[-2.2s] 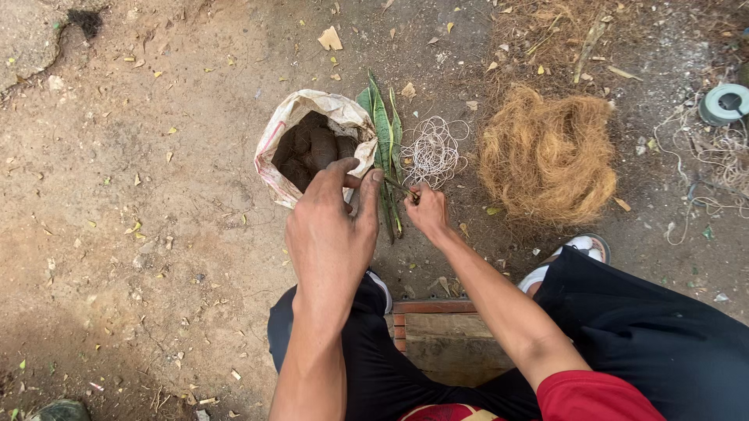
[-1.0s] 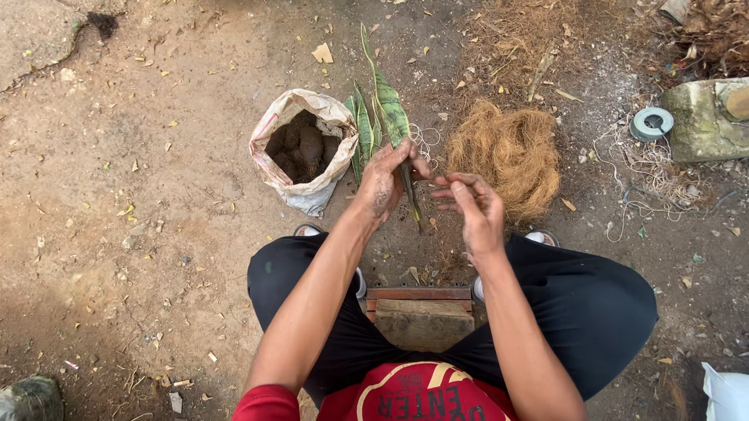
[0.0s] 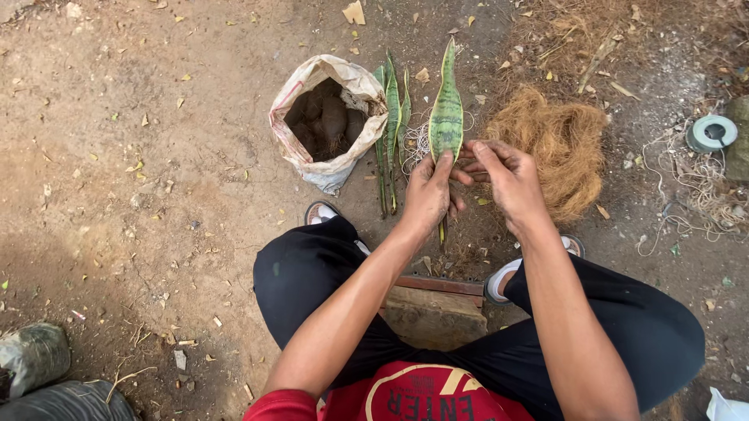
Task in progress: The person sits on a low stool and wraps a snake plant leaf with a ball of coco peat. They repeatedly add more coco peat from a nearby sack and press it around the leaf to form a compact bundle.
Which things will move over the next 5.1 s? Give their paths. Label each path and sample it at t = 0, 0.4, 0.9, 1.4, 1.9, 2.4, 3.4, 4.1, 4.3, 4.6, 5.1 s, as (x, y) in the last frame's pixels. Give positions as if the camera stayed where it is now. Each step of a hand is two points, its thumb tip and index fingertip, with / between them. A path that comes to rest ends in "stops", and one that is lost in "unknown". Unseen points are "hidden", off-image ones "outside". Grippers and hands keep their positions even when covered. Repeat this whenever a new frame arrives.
snake plant leaf: (445, 134) (416, 127) (391, 115) (371, 114) (370, 113) (372, 105) (420, 113) (465, 141) (468, 147) (463, 149) (460, 153)
large coco peat lump: (334, 119) (334, 119) (334, 119) (350, 117) (369, 115) (393, 112) (472, 158) (491, 198) (489, 205) (484, 213) (481, 211)
left hand: (448, 152)/(462, 154) (425, 144)/(438, 144) (407, 130)/(416, 130) (385, 124)/(396, 125) (382, 120)/(393, 119) (386, 113)/(395, 116) (462, 143)/(448, 144) (499, 200)/(480, 167) (500, 213)/(480, 177) (492, 216)/(481, 184) (486, 200)/(478, 182)
right hand: (478, 144)/(467, 142) (450, 137)/(443, 132) (391, 104)/(379, 105) (342, 138)/(348, 125) (389, 149)/(386, 133) (369, 107)/(372, 95) (475, 176)/(483, 151) (497, 174)/(504, 145) (496, 183)/(502, 154) (486, 202)/(489, 175) (492, 186)/(502, 168)

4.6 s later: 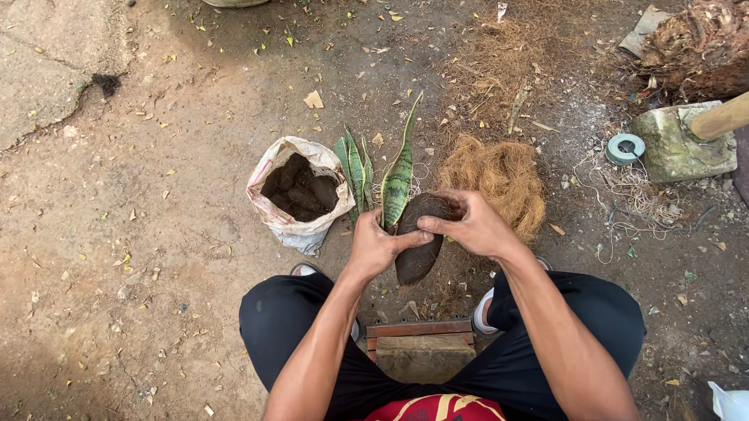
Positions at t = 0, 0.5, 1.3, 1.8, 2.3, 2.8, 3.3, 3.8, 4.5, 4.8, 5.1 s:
snake plant leaf: (396, 187) (397, 192) (390, 191) (398, 192) (397, 188) (401, 194) (384, 194) (374, 191) (366, 199) (349, 204) (361, 194)
left hand: (428, 237)/(417, 213) (423, 226)/(417, 214) (423, 225)/(415, 215) (423, 230)/(420, 217) (425, 231)/(415, 220) (428, 237)/(422, 222) (423, 236)/(416, 214) (415, 225)/(408, 213) (412, 224)/(404, 215) (402, 217)/(384, 210) (402, 217)/(396, 213)
right hand: (422, 227)/(426, 207) (426, 214)/(435, 199) (428, 215)/(439, 194) (430, 218)/(432, 208) (432, 210)/(437, 202) (428, 225)/(433, 210) (435, 217)/(439, 206) (430, 206)/(430, 197) (427, 203)/(432, 192) (434, 190)/(438, 184) (425, 207)/(432, 186)

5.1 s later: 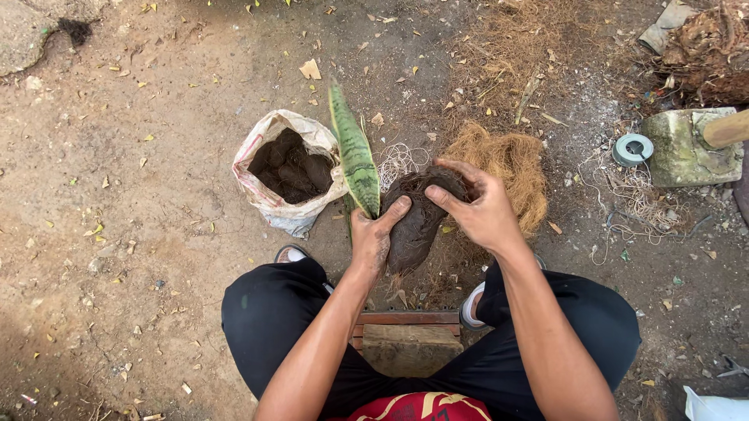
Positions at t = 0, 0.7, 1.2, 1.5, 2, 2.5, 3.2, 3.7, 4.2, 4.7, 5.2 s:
snake plant leaf: (362, 175) (377, 171) (355, 169) (378, 176) (379, 172) (383, 170) (373, 174) (287, 168) (256, 157) (319, 110) (358, 138)
large coco peat lump: (412, 222) (424, 223) (406, 214) (414, 230) (416, 228) (420, 231) (410, 230) (325, 174) (313, 159) (317, 153) (317, 153)
small coco peat clump: (447, 185) (460, 184) (449, 175) (461, 197) (465, 199) (464, 191) (535, 161) (477, 174) (474, 176) (474, 175) (445, 196)
left hand: (404, 202)/(396, 197) (422, 210)/(410, 196) (402, 199)/(388, 192) (420, 218)/(391, 207) (424, 224)/(408, 208) (428, 227)/(422, 212) (416, 221)/(379, 214) (325, 168)/(313, 181) (291, 143)/(291, 151) (346, 115)/(368, 126) (385, 147)/(413, 164)
right hand: (431, 193)/(438, 171) (450, 180)/(456, 173) (437, 192)/(456, 164) (444, 215)/(457, 185) (458, 213)/(461, 185) (481, 203)/(472, 175) (535, 159)/(565, 149) (476, 172)/(497, 155) (475, 174)/(491, 157) (477, 172)/(499, 149) (451, 197)/(463, 177)

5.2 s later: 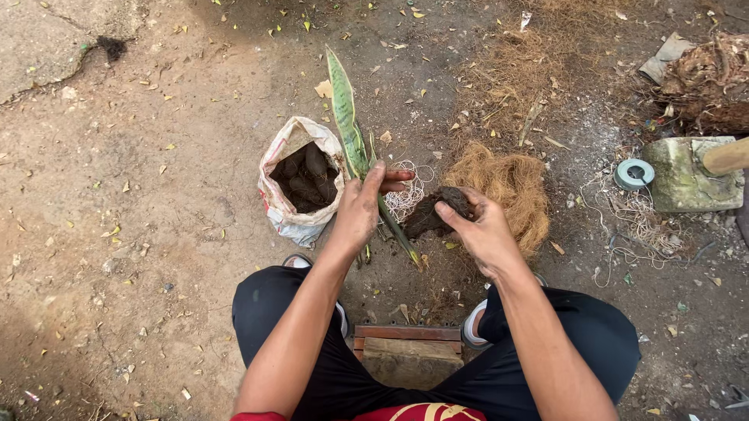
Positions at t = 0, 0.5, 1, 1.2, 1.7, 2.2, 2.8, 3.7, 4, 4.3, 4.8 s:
snake plant leaf: (356, 152) (383, 152) (421, 169) (402, 155) (407, 155) (407, 155) (428, 178) (397, 156) (348, 138) (387, 143) (387, 148)
small coco peat clump: (437, 209) (442, 198) (436, 198) (431, 198) (430, 205) (432, 207) (436, 218) (430, 215) (429, 215) (418, 230) (419, 232)
left hand: (380, 160)/(406, 178) (397, 177)/(405, 187) (432, 215)/(422, 209) (421, 205)/(412, 200) (426, 211)/(421, 199) (425, 210)/(421, 200) (429, 216)/(423, 208) (405, 188)/(406, 207) (358, 164)/(388, 184) (393, 173)/(410, 178) (400, 178)/(378, 168)
right hand: (441, 210)/(455, 193) (473, 182)/(458, 183) (466, 185)/(452, 188) (431, 212)/(442, 195) (446, 201)/(458, 191) (446, 204)/(446, 192) (441, 206)/(443, 197) (432, 219)/(438, 202) (434, 217)/(439, 200) (420, 218)/(410, 213) (399, 250)/(398, 224)

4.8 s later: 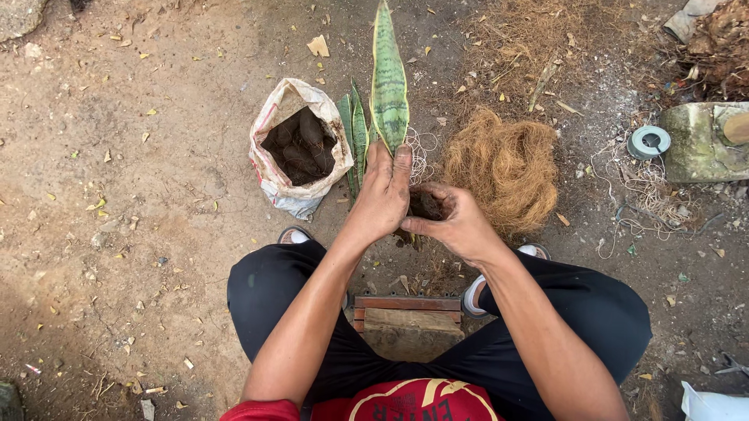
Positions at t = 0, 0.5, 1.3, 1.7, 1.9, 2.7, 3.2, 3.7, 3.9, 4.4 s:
snake plant leaf: (390, 115) (395, 117) (396, 116) (437, 116) (450, 112) (432, 110) (427, 112) (386, 105) (373, 102) (335, 110)
small coco peat clump: (424, 207) (422, 207) (426, 205) (422, 203) (424, 200) (422, 199) (425, 200) (414, 197) (407, 196) (397, 190)
left hand: (405, 149)/(379, 137) (404, 152)/(393, 143) (410, 152)/(384, 140) (354, 122)/(381, 127) (373, 126)/(409, 133) (398, 143)/(463, 152) (388, 148)/(461, 155) (378, 144)/(437, 171) (365, 139)/(424, 166) (367, 144)/(401, 167)
right hand: (403, 227)/(401, 199) (407, 229)/(405, 195) (405, 225)/(406, 200) (420, 213)/(426, 185) (426, 209)/(431, 182) (421, 209)/(432, 181) (422, 207)/(433, 177) (424, 208)/(433, 178) (432, 225)/(443, 169) (399, 253)/(422, 173)

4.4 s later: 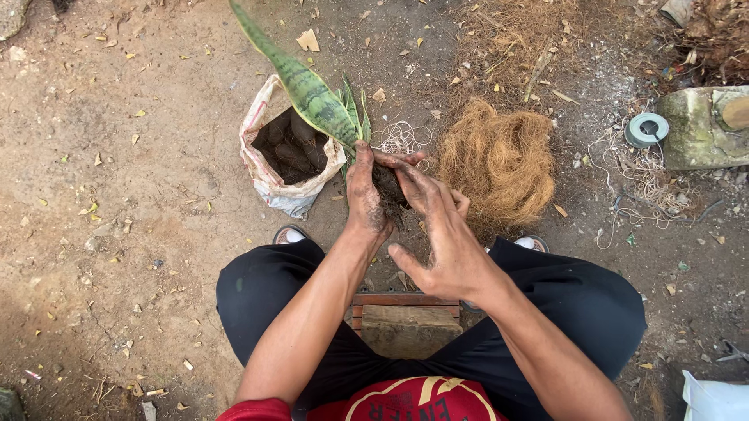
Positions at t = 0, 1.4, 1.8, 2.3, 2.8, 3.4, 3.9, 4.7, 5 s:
snake plant leaf: (325, 111) (309, 137) (314, 131) (334, 125) (358, 81) (301, 101) (329, 96) (321, 128) (311, 129)
small coco peat clump: (390, 189) (399, 199) (402, 197) (411, 209) (406, 185) (394, 193) (414, 184) (403, 162) (397, 186)
left hand: (359, 144)/(394, 167) (357, 147)/(377, 177) (373, 158)/(395, 165) (394, 186)/(446, 186) (433, 182)/(422, 164) (375, 143)/(382, 171) (402, 163)/(415, 147) (378, 140)/(385, 138) (388, 143)/(386, 159)
right hand: (394, 253)/(414, 173) (398, 210)/(410, 189) (405, 213)/(428, 175) (416, 243)/(416, 188) (417, 207)/(420, 171) (453, 189)/(466, 165) (412, 206)/(421, 178) (411, 200)/(427, 161) (406, 206)/(412, 189)

